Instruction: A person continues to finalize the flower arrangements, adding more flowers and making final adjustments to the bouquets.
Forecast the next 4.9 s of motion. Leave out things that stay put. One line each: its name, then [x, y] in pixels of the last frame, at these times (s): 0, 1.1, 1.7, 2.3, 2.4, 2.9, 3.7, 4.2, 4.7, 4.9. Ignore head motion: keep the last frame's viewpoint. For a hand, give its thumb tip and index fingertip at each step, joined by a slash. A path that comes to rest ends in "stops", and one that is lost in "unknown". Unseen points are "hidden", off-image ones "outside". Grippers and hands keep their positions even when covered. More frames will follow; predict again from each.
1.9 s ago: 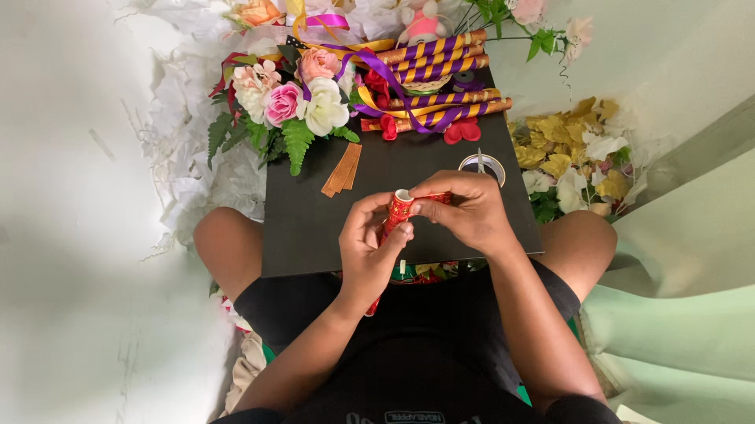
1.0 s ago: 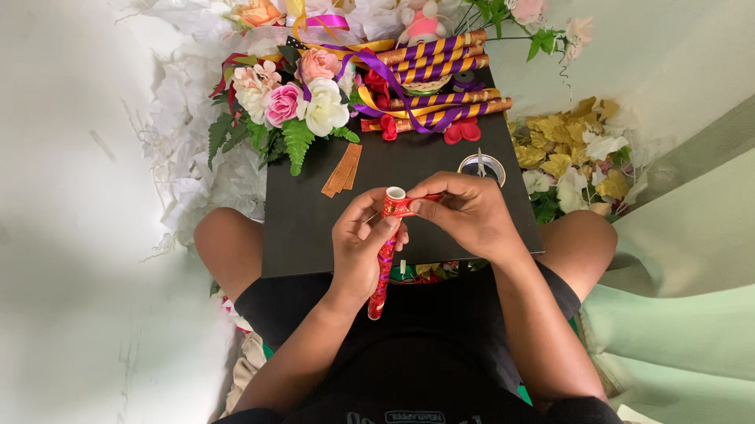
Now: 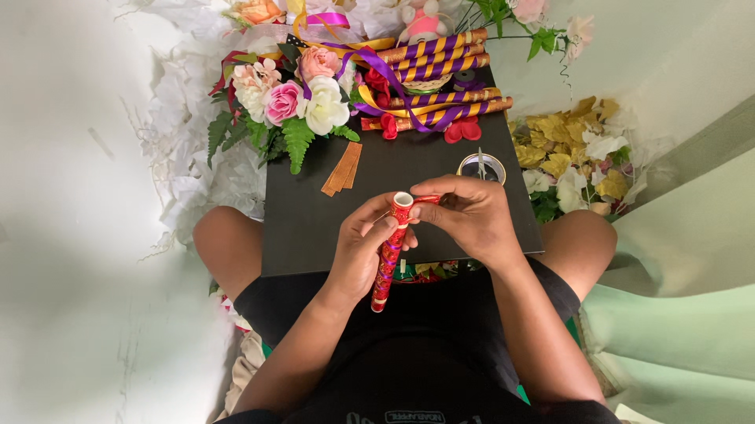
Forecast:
red patterned tube with purple ribbon: [389, 252] [391, 257] [387, 258] [385, 258] [383, 259] [364, 280] [360, 285] [355, 294] [387, 234] [387, 234]
small piece of tape: [403, 265] [403, 265] [403, 265] [403, 265] [403, 265] [403, 265] [404, 266] [418, 229] [411, 231] [411, 231]
left hand: [395, 220]/[403, 197] [396, 212]/[410, 199] [395, 210]/[407, 201] [394, 214]/[408, 206] [393, 213]/[402, 202] [400, 223]/[408, 206] [386, 217]/[394, 208] [391, 219]/[400, 215] [404, 230]/[410, 215] [405, 230]/[414, 216]
right hand: [406, 212]/[410, 191] [401, 216]/[403, 194] [410, 218]/[410, 189] [412, 212]/[405, 199] [410, 212]/[405, 201] [404, 211]/[407, 203] [409, 268]/[405, 267] [414, 244]/[417, 237] [416, 232]/[441, 212] [416, 229]/[438, 210]

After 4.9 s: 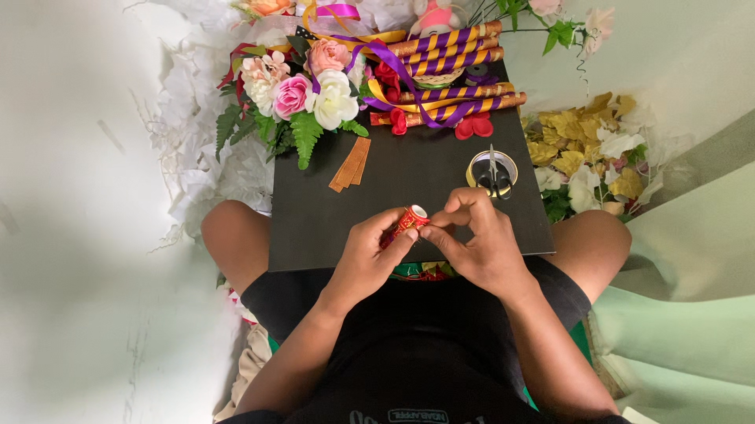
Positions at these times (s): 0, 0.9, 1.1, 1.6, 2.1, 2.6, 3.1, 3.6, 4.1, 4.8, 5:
red patterned tube with purple ribbon: [395, 233] [377, 288] [382, 281] [382, 281] [382, 280] [350, 248] [354, 226] [359, 210] stops
red fabric flower petals: [473, 126] [473, 126] [473, 126] [473, 126] [473, 126] [473, 126] [473, 126] [469, 129] [448, 137] [382, 149] [380, 161]
small white plastic piece: hidden hidden hidden hidden hidden hidden hidden hidden [451, 127] [454, 138] [450, 142]
left hand: [414, 229]/[423, 215] [418, 236]/[433, 227] [419, 228]/[435, 233] [419, 230]/[429, 241] [418, 229]/[432, 240] [418, 225]/[421, 216] [422, 224]/[422, 210] [428, 219]/[432, 196] [428, 165]/[430, 165] [377, 147]/[383, 160] [364, 157]/[376, 171]
right hand: [425, 228]/[449, 210] [425, 232]/[428, 224] [429, 227]/[428, 223] [424, 236]/[429, 226] [428, 231]/[431, 225] [458, 238]/[465, 209] [519, 188]/[521, 187] [489, 128]/[489, 138] [466, 144]/[468, 145] [461, 143]/[457, 139] [459, 141]/[458, 141]

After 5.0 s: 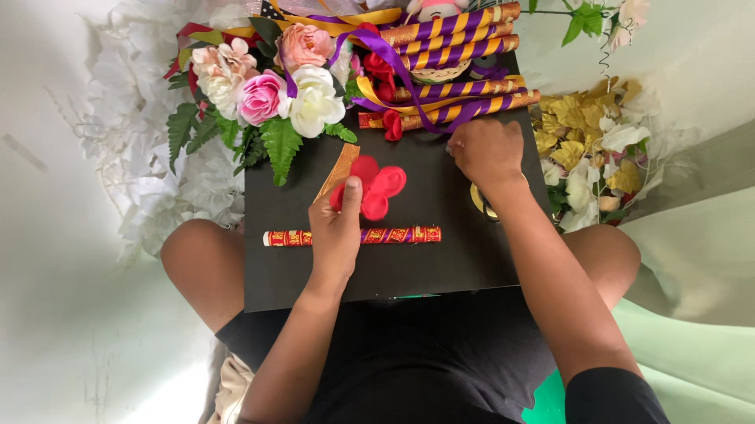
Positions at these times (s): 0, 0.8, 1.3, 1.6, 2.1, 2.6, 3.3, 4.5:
red fabric flower petals: [373, 188] [359, 214] [388, 212] [384, 222] [401, 232] [404, 234] [410, 237] [422, 249]
small white plastic piece: [449, 148] [475, 235] [462, 232] [462, 241] [460, 252] [454, 253] [447, 269] [450, 275]
left hand: [354, 186]/[368, 199] [379, 220]/[371, 201] [356, 210]/[383, 208] [386, 225]/[377, 209] [402, 232]/[401, 216] [411, 242]/[403, 222] [412, 240]/[407, 223] [424, 256]/[426, 232]
right hand: [460, 147]/[458, 147] [482, 249]/[484, 236] [463, 242]/[468, 225] [467, 243]/[470, 239] [469, 256]/[472, 251] [455, 260]/[453, 243] [448, 273]/[452, 259] [450, 273]/[453, 264]

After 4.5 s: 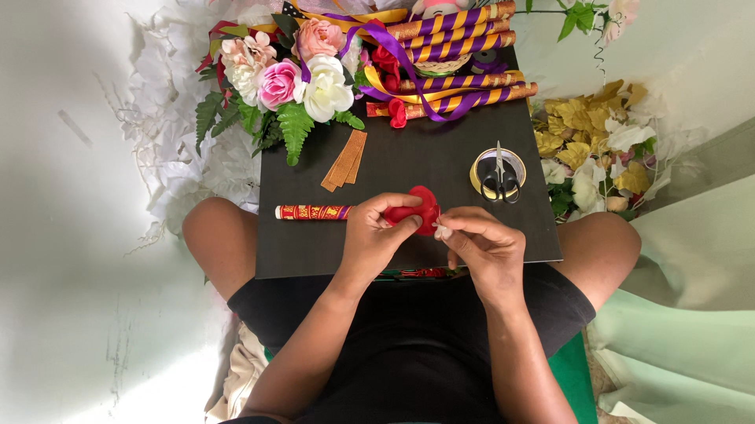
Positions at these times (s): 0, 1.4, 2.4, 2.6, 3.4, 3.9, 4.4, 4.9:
red patterned tube with purple ribbon: [347, 213] [347, 213] [347, 213] [347, 213] [347, 213] [364, 213] [364, 227] [364, 233]
red fabric flower petals: [418, 210] [419, 201] [448, 223] [455, 222] [476, 249] [457, 259] [450, 262] [441, 254]
left hand: [420, 218]/[422, 195] [423, 220]/[425, 193] [438, 233]/[457, 228] [443, 231]/[462, 226] [463, 268]/[476, 252] [409, 224]/[420, 209] [407, 242]/[419, 231] [409, 249]/[420, 240]
right hand: [442, 232]/[445, 222] [427, 234]/[433, 228] [437, 229]/[445, 223] [446, 228]/[456, 218] [486, 247]/[490, 244] [464, 249]/[465, 244] [455, 254]/[453, 247] [441, 258]/[443, 235]

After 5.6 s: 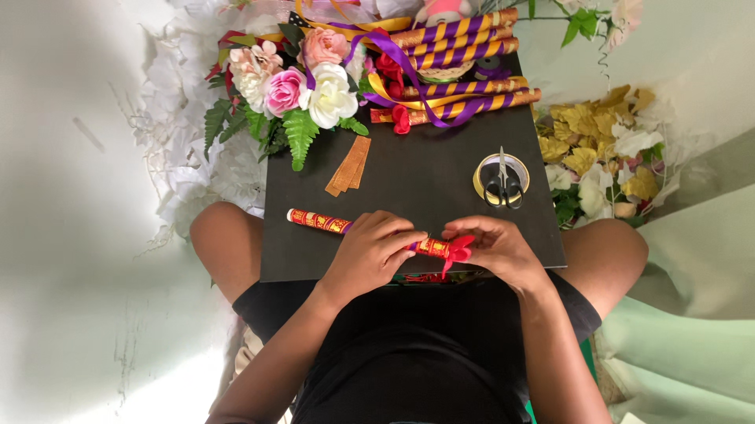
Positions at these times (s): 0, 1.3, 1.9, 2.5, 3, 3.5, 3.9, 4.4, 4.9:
red patterned tube with purple ribbon: [368, 232] [363, 211] stops
red fabric flower petals: [457, 251] [449, 201] stops
pink and white artificial flower bouquet: [290, 86] [299, 75] [298, 41] [301, 35] [304, 31] [296, 33] stops
left hand: [414, 249]/[422, 238] [293, 98]/[291, 56] [279, 35]/[271, 30] unknown
right hand: [449, 260]/[446, 230] [597, 246]/[615, 231] [590, 244]/[607, 231] [590, 242]/[605, 228] [588, 242]/[601, 230] stops

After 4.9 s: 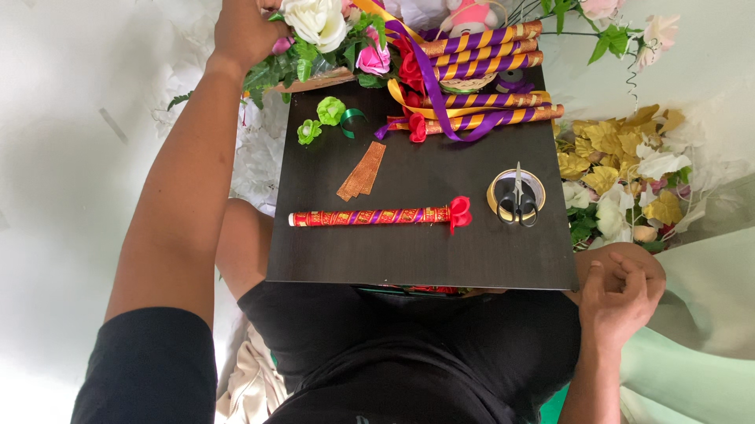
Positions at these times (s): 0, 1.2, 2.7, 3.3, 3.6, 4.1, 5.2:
red patterned tube with purple ribbon: [370, 218] [370, 218] [365, 228] [353, 236] [358, 231] [366, 226] [363, 225]
red fabric flower petals: [459, 213] [459, 213] [468, 232] [443, 232] [459, 225] [459, 225] [460, 244]
pink and white artificial flower bouquet: [314, 38] [322, 83] [306, 83] stops
left hand: [288, 31]/[288, 16] [326, 109]/[315, 84] [375, 236]/[382, 220] [371, 241]/[376, 227] [376, 238]/[381, 223] [408, 233]/[413, 215] [469, 244]/[455, 196]
right hand: [598, 267]/[613, 256] [597, 268]/[609, 256] [461, 238]/[466, 228] [452, 240]/[451, 224] [506, 232]/[507, 223] [481, 246]/[484, 235] [474, 253]/[468, 254]

